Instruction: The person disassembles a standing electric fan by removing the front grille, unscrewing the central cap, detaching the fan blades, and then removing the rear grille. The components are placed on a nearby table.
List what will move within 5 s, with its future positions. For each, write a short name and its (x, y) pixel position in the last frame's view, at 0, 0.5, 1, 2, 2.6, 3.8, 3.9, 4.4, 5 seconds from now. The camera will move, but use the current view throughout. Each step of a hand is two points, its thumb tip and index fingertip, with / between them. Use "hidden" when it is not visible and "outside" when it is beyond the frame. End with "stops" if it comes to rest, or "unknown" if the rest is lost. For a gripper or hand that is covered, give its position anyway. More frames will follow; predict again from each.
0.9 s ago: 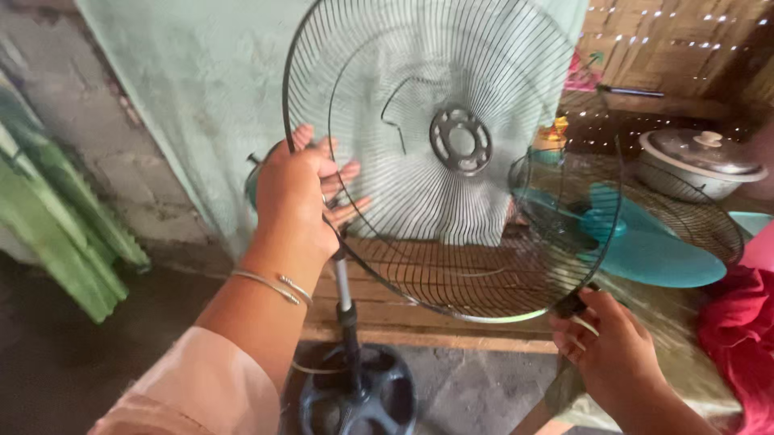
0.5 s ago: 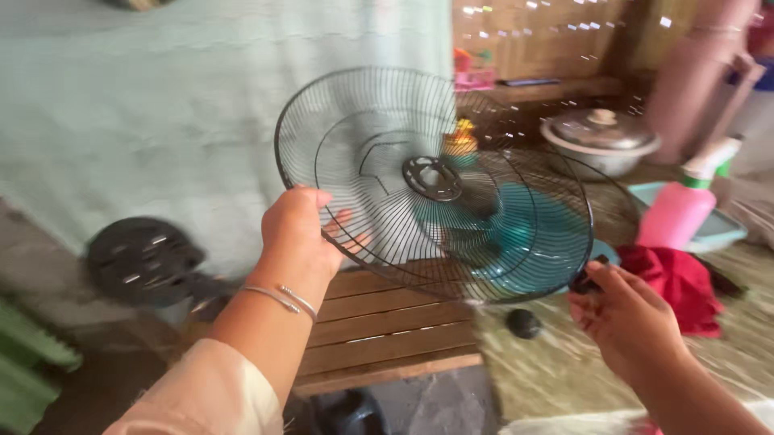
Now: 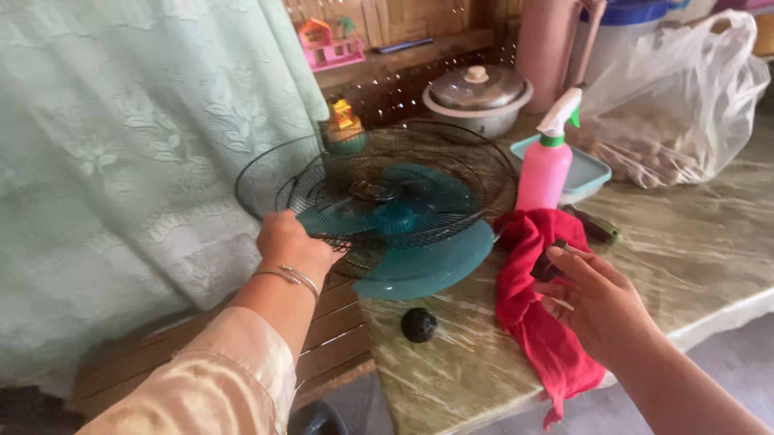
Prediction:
black plastic lock ring: (549, 262) (498, 298) (468, 316) (463, 312) stops
fan stand with teal motor: (40, 405) (40, 405) (40, 405) (40, 405) (40, 405) (141, 370) (143, 372) (205, 357) (279, 343)
left hand: (288, 214)/(299, 211) (301, 226)/(304, 244) (284, 279)/(305, 282) outside outside outside outside outside outside
right hand: (562, 254)/(557, 252) (501, 299)/(498, 278) (476, 325)/(474, 290) (258, 385)/(268, 359) outside/(104, 428) (128, 401)/(143, 391) (129, 402)/(147, 390) (194, 379)/(207, 369) (268, 367)/(275, 353)

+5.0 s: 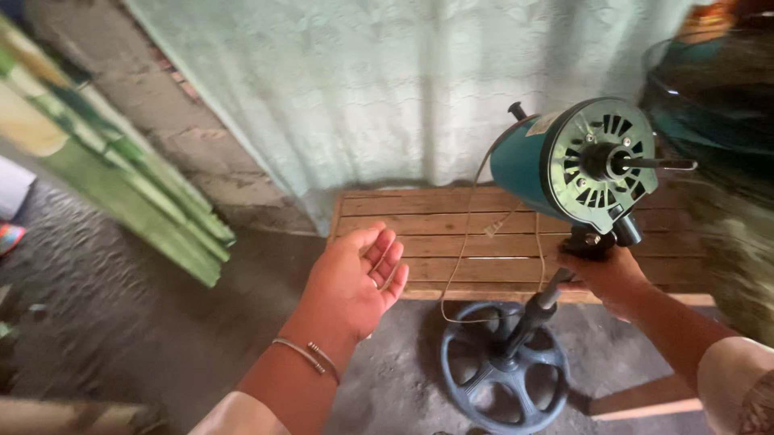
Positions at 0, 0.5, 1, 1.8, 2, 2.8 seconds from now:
fan stand with teal motor: (589, 242) (623, 306) (641, 313) (743, 319) outside outside
left hand: (374, 230)/(379, 227) (448, 210)/(452, 208) (584, 208)/(557, 181) (699, 259)/(680, 154) (718, 255)/(674, 143) outside
right hand: (562, 258)/(563, 249) (600, 317)/(602, 297) (613, 321)/(623, 306) (730, 386)/(713, 369) outside/(768, 363) outside

